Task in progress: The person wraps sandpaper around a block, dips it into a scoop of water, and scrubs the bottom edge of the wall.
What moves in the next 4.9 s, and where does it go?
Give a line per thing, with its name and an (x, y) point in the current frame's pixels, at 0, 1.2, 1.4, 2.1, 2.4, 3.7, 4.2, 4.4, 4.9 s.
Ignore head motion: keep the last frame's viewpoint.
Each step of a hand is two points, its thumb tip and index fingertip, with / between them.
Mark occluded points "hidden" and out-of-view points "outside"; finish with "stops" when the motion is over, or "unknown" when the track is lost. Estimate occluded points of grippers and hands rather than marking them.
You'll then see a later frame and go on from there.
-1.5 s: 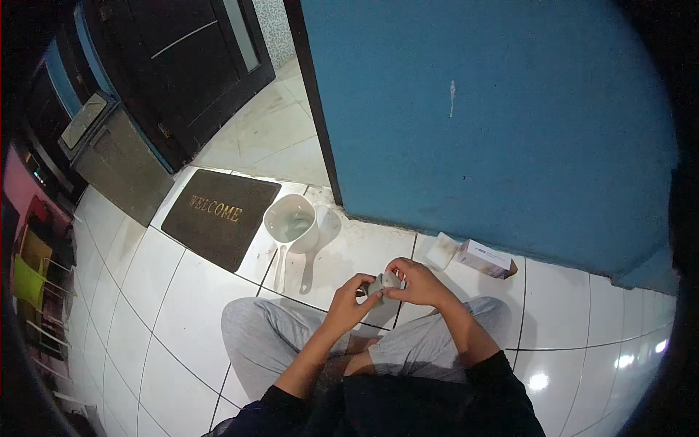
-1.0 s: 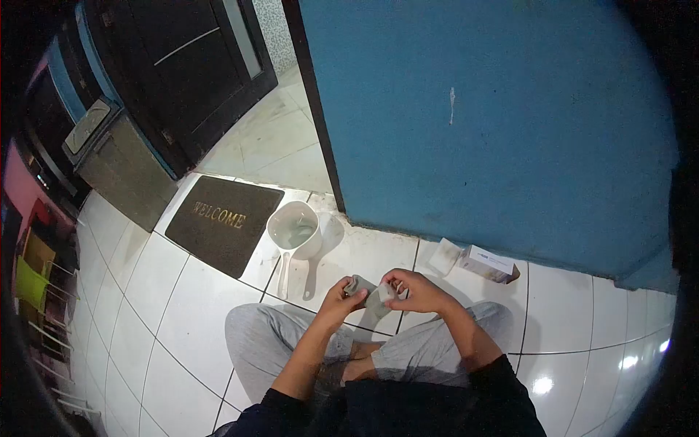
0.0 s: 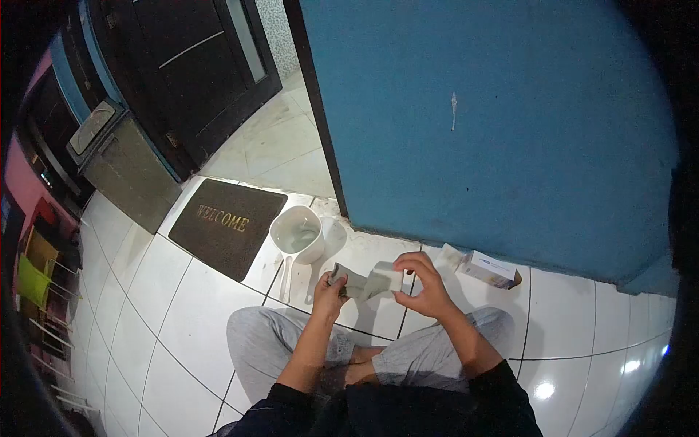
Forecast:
gray sandpaper sheet: (358, 283) (368, 286) (367, 293) (369, 291) (365, 287) (391, 281) (395, 280) stops
small whitish block: (388, 281) (384, 288) (385, 288) (386, 284) (384, 279) (376, 263) (382, 267) (384, 266) (379, 270)
left hand: (345, 275)/(342, 272) (367, 283)/(372, 281) (365, 281)/(370, 279) (383, 303)/(377, 275) (382, 296)/(375, 270) (371, 286)/(370, 270) (375, 279)/(376, 275) (376, 280)/(372, 269) (380, 288)/(352, 258)
right hand: (399, 291)/(398, 269) (396, 299)/(391, 280) (395, 298)/(391, 279) (393, 293)/(391, 273) (384, 304)/(384, 277) (390, 282)/(389, 277) (387, 282)/(395, 276) stops

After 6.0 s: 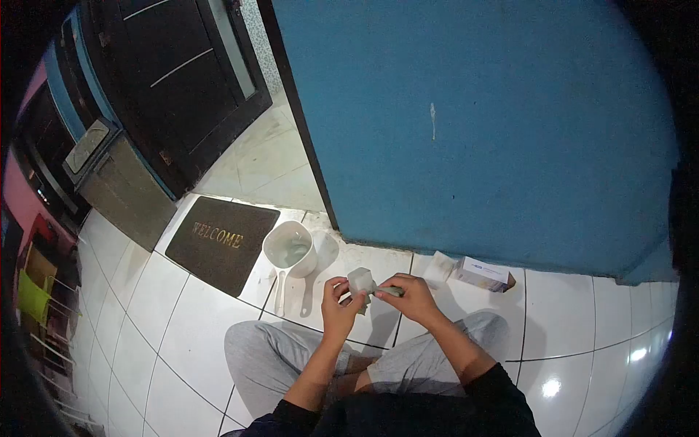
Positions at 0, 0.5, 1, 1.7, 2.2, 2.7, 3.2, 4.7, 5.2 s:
gray sandpaper sheet: (384, 291) (375, 289) (374, 288) (370, 285) (389, 277) (369, 291) (359, 296) (391, 272) (398, 261)
small whitish block: (360, 282) (362, 277) (368, 270) (375, 272) (393, 269) (372, 279) hidden hidden hidden
left hand: (364, 294)/(347, 281) (371, 291)/(348, 278) (359, 288)/(349, 276) (377, 292)/(353, 271) (382, 298)/(380, 277) (364, 304)/(362, 286) (363, 304)/(356, 286) (395, 284)/(392, 273) (399, 273)/(399, 264)
right hand: (380, 295)/(384, 289) (378, 296)/(377, 286) (392, 282)/(383, 281) (377, 295)/(372, 279) (381, 288)/(383, 272) (369, 302)/(375, 276) (393, 276)/(405, 260) (428, 253)/(428, 251) (435, 247)/(434, 246)

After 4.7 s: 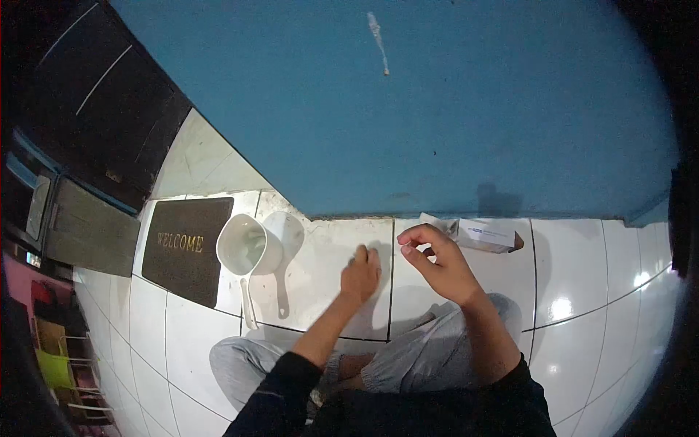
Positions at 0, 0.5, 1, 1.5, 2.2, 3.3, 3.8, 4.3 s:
gray sandpaper sheet: (368, 252) (375, 236) (382, 228) (385, 223) (385, 250) (381, 219) (382, 219) (379, 235)
left hand: (376, 266)/(369, 254) (379, 251)/(377, 239) (389, 242)/(387, 231) (389, 241)/(388, 230) (385, 266)/(387, 251) (390, 233)/(388, 224) (391, 237)/(388, 226) (388, 248)/(386, 237)
right hand: (406, 249)/(407, 243) (416, 233)/(415, 229) (420, 226)/(417, 223) (424, 224)/(421, 224) (426, 228)/(422, 228) (423, 226)/(419, 225) stops

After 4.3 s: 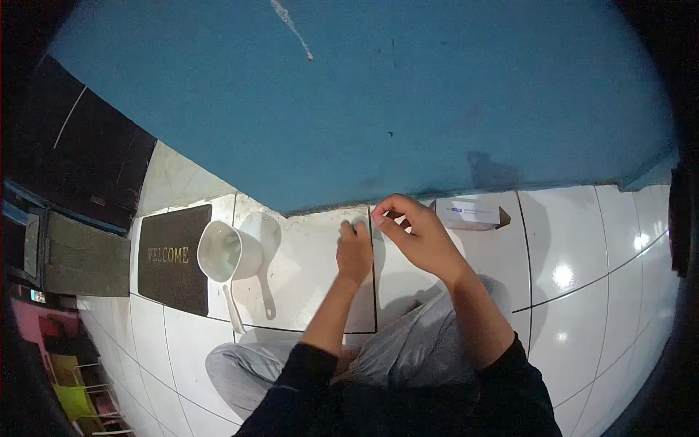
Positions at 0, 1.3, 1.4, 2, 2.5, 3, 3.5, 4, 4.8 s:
gray sandpaper sheet: (354, 225) (343, 214) (342, 204) (341, 206) (330, 214) (337, 237) (345, 229) (347, 219) (352, 224)
left hand: (364, 237)/(361, 226) (361, 226)/(352, 217) (359, 218)/(352, 209) (355, 220)/(350, 212) (344, 223)/(335, 216) (351, 248)/(342, 238) (358, 242)/(350, 230) (361, 233)/(353, 221) (367, 237)/(359, 225)

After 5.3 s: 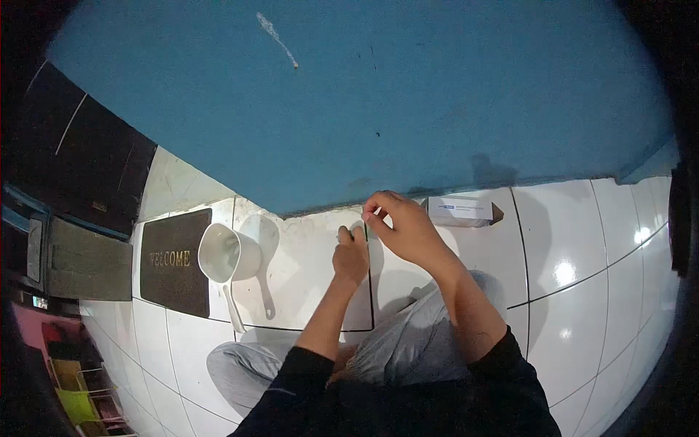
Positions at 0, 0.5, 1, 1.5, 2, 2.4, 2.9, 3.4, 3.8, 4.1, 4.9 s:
gray sandpaper sheet: (351, 232) (354, 229) (358, 228) (348, 243) (338, 215) (308, 285) (247, 333) (233, 338) (250, 292) (211, 254) (292, 251)
small whitish block: hidden hidden hidden hidden hidden (319, 278) (239, 320) (227, 329) (241, 285) (205, 260) hidden
left hand: (362, 245)/(355, 231) (363, 245)/(359, 226) (365, 246)/(360, 229) (359, 257)/(349, 242) (351, 232)/(342, 219) (310, 284)/(312, 277) (231, 330)/(240, 318) (220, 337)/(221, 318) (251, 304)/(259, 296) (287, 295)/(287, 293) (307, 303)/(306, 298)
right hand: (373, 219)/(375, 214) (372, 217)/(374, 212) (374, 215)/(376, 210) (370, 214)/(374, 210) (373, 215)/(377, 211) (370, 242)/(375, 239) (257, 321)/(250, 323) (228, 343)/(237, 318) (246, 300)/(250, 280) (213, 267)/(211, 242) (298, 259)/(286, 239)

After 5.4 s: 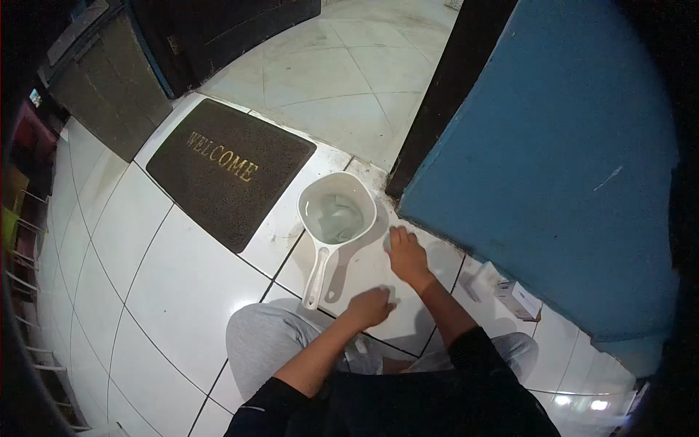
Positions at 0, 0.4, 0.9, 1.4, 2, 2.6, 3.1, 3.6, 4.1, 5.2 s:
gray sandpaper sheet: (389, 239) (383, 216) (387, 251) (373, 212) (370, 203) (370, 213) (378, 244) (380, 245) (369, 202) (370, 215)
white plastic water scoop: (336, 213) (337, 212) (324, 212) (317, 212) stops
left hand: (394, 303)/(385, 299) (336, 258)/(312, 238) (321, 257)/(297, 239) (323, 252)/(296, 235) (378, 317)/(369, 307) (383, 319)/(372, 311) (382, 320)/(373, 316) stops
right hand: (390, 250)/(395, 229) (384, 229)/(386, 208) (385, 261)/(391, 239) (374, 221)/(379, 200) (368, 212)/(376, 193) (371, 223)/(375, 204) (375, 256)/(384, 234) (379, 254)/(387, 234) (369, 214)/(376, 196) (371, 224)/(378, 205)

